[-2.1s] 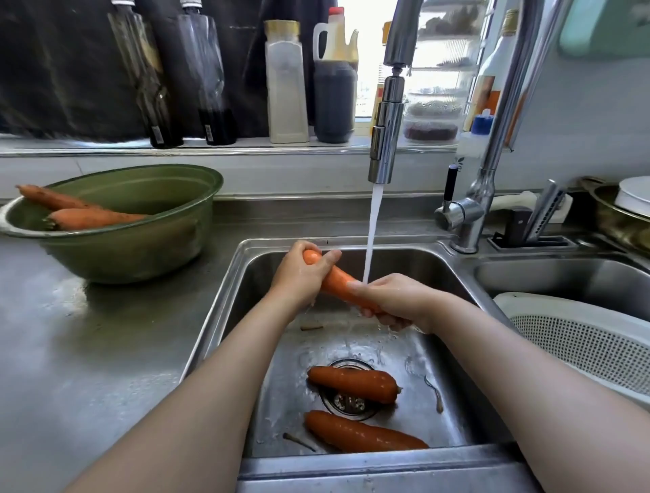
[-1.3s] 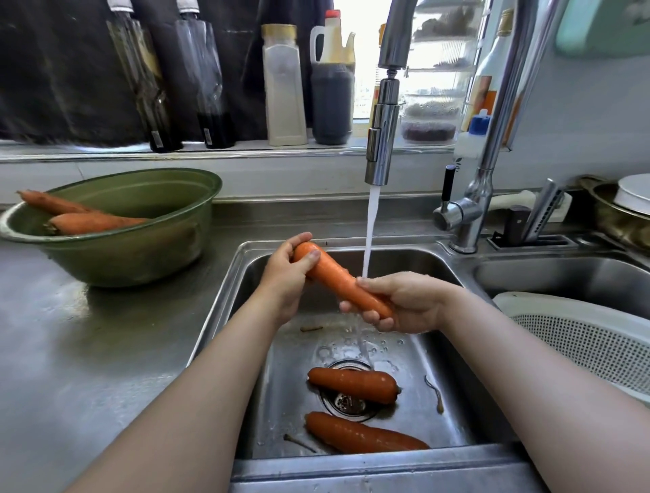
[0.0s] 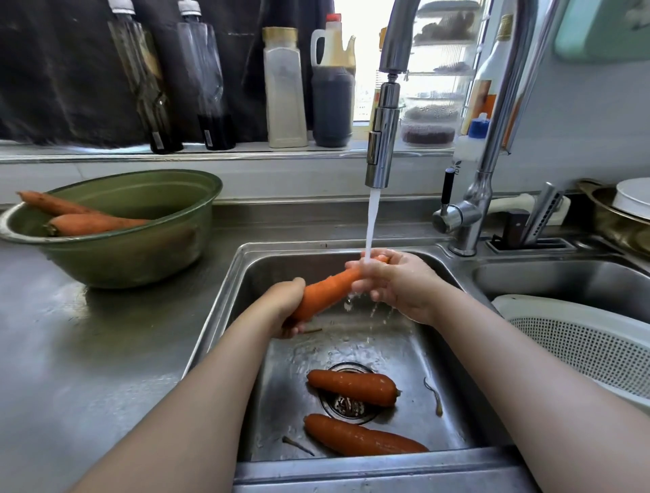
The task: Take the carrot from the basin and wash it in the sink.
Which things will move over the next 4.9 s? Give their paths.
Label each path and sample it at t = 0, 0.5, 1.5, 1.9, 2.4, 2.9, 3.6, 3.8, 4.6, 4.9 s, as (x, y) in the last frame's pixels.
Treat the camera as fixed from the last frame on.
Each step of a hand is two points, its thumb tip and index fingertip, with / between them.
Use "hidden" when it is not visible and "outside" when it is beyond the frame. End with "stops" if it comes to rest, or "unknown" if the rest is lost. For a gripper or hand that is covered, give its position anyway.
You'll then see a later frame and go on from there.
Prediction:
orange carrot: (330, 291) (335, 315) (338, 317) (340, 313) (334, 308) (311, 313) (357, 288) stops
left hand: (302, 281)/(305, 301) (355, 284)/(360, 298) (362, 283)/(366, 303) (356, 267)/(368, 299) (340, 292)/(342, 311) (331, 293)/(325, 324) (357, 272)/(368, 289) (360, 278)/(377, 283) (367, 260)/(369, 286) (363, 292)/(372, 285)
right hand: (357, 268)/(355, 260) (370, 260)/(356, 265) (373, 242)/(358, 267) (364, 245)/(352, 264) (358, 268)/(352, 259) (355, 251)/(336, 261) (364, 259)/(354, 260) (371, 249)/(357, 258) (368, 257)/(361, 256) (370, 256)/(361, 254)

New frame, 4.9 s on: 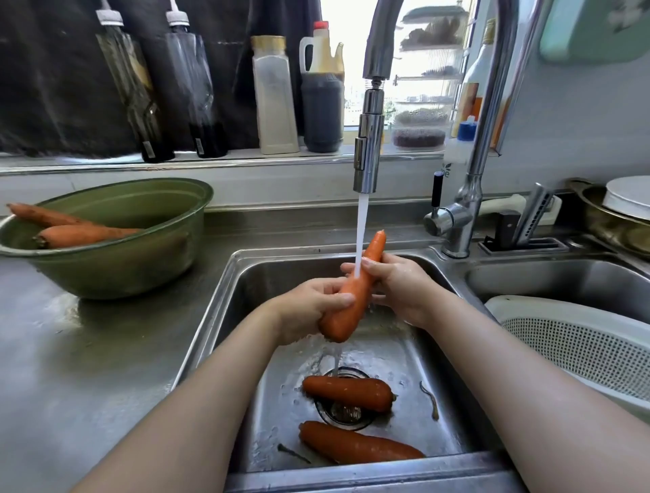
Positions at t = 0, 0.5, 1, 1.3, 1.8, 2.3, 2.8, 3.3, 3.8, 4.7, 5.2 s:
orange carrot: (354, 291) (360, 290) (362, 291) (362, 287) (364, 285) (376, 274) (378, 277) (379, 274) (374, 266) stops
left hand: (355, 297)/(365, 290) (361, 299)/(373, 286) (364, 300)/(372, 290) (365, 266)/(367, 280) (355, 272)/(365, 272) (352, 268)/(369, 263) (360, 274)/(373, 268) (361, 272)/(371, 264) (345, 262)/(362, 278) (347, 252)/(361, 282) (364, 261)/(355, 275)
right hand: (362, 261)/(353, 258) (365, 257)/(358, 260) (364, 253)/(360, 259) (360, 251)/(359, 258) (363, 261)/(353, 268) (376, 250)/(361, 264) (373, 252)/(366, 270) (361, 253)/(361, 273) (355, 246)/(351, 272) (356, 249)/(350, 262) (358, 251)/(357, 261)

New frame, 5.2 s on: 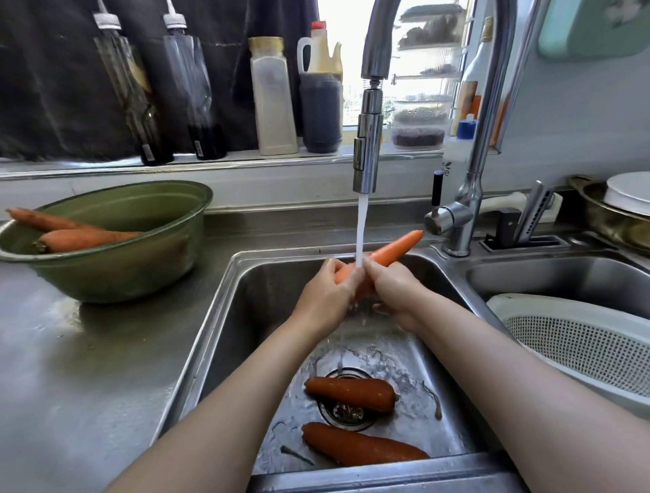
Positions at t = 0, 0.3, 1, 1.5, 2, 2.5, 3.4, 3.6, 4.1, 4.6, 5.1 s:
orange carrot: (375, 261) (364, 272) (373, 269) (366, 261) (367, 272) (376, 271) (364, 281) (366, 287) (360, 280) (344, 297) (326, 280)
left hand: (364, 261)/(355, 275) (337, 274)/(351, 288) (364, 283)/(372, 280) (363, 253)/(368, 281) (360, 258)/(360, 287) (359, 272)/(366, 285) (331, 276)/(345, 310) (349, 278)/(352, 314) (347, 279)/(357, 313) (326, 270)/(328, 273) (308, 262)/(309, 257)
right hand: (358, 251)/(357, 261) (363, 259)/(355, 266) (359, 244)/(360, 257) (361, 247)/(352, 253) (357, 253)/(354, 268) (362, 251)/(362, 267) (359, 264)/(346, 279) (374, 258)/(358, 280) (348, 272)/(340, 282) (341, 298)/(329, 300) (346, 286)/(332, 283)

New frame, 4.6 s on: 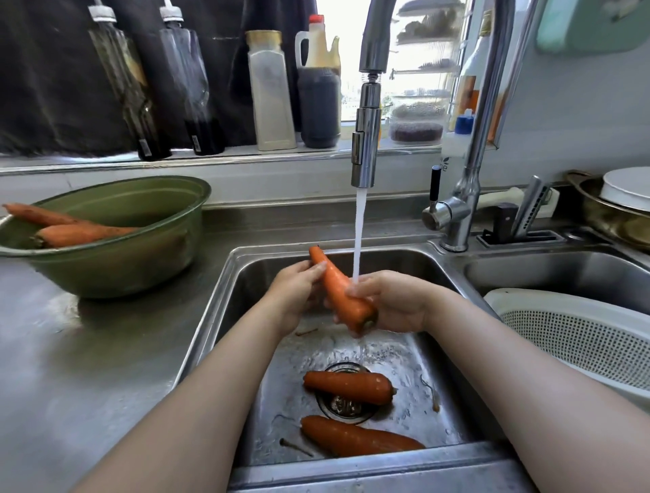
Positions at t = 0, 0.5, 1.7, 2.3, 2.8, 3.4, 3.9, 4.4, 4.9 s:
orange carrot: (342, 292) (324, 275) (331, 272) (342, 282) (356, 292) (373, 303) (366, 298) (346, 284) (336, 305)
left hand: (325, 265)/(327, 268) (306, 258)/(307, 253) (312, 258)/(306, 250) (332, 260)/(322, 250) (343, 260)/(332, 240) (350, 262)/(359, 270) (337, 247)/(340, 248) (313, 246)/(324, 246) (357, 264)/(353, 262)
right hand: (340, 293)/(328, 295) (345, 281)/(330, 278) (344, 271)/(341, 286) (349, 298)/(336, 291) (343, 328)/(345, 302) (372, 341)/(374, 318) (358, 328)/(357, 314) (350, 261)/(329, 291) (371, 249)/(355, 267)

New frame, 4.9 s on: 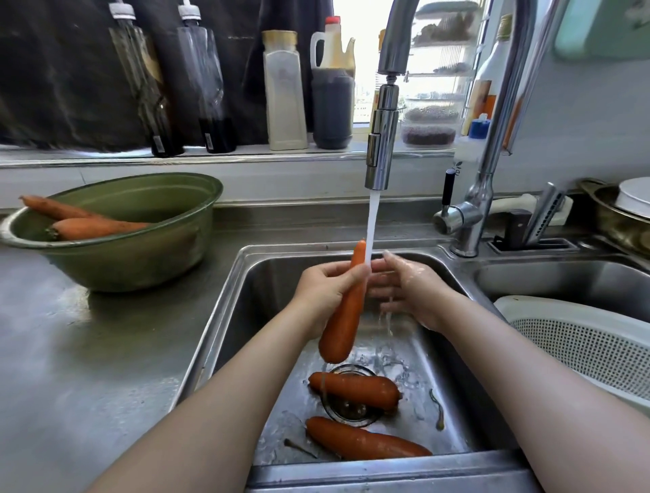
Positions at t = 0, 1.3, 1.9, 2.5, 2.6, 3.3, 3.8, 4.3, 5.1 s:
orange carrot: (345, 307) (332, 313) (368, 282) (382, 298) (381, 303) (385, 317) (382, 313) (385, 314) (363, 304)
left hand: (367, 266)/(363, 264) (351, 299)/(345, 306) (349, 269)/(358, 283) (347, 257)/(357, 281) (346, 257)/(356, 283) (354, 258)/(372, 262) (357, 256)/(371, 267) (347, 259)/(364, 265) (361, 321)/(364, 319)
right hand: (381, 252)/(364, 270) (385, 249)/(355, 263) (392, 256)/(379, 264) (375, 283)/(386, 290) (373, 280)/(386, 284) (364, 263)/(352, 316) (366, 267)/(352, 310) (363, 275)/(346, 304) (391, 245)/(354, 267)

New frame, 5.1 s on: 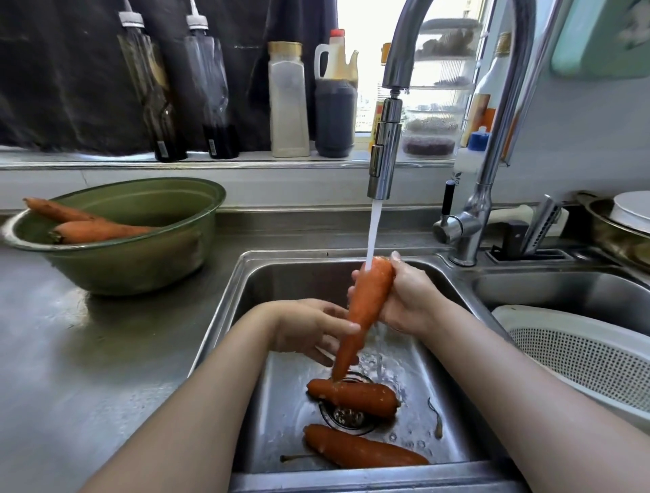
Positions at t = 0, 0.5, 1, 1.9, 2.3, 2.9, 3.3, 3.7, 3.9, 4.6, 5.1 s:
orange carrot: (364, 311) (337, 300) (328, 294) (337, 309) (336, 311) (341, 370) (334, 378) stops
orange carrot: (65, 213) (65, 213) (65, 213) (65, 213) (65, 213) (65, 213) (65, 213) (65, 213) (65, 213) (102, 229) (134, 122)
left hand: (361, 328)/(363, 326) (328, 279)/(333, 325) (322, 276)/(332, 317) (351, 306)/(343, 319) (342, 309)/(331, 321) (329, 369)/(329, 358) (339, 335)/(333, 331) (282, 246)/(278, 249) (201, 184)/(206, 189) (90, 230)/(75, 228) (107, 99)/(111, 79)
right hand: (391, 253)/(354, 274) (351, 261)/(354, 260) (364, 256)/(349, 253) (374, 257)/(362, 271) (344, 312)/(353, 294) (369, 355)/(371, 362) (352, 345)/(364, 355) (277, 256)/(290, 274) (212, 195)/(222, 214) (101, 234)/(106, 218) (132, 153)/(138, 132)

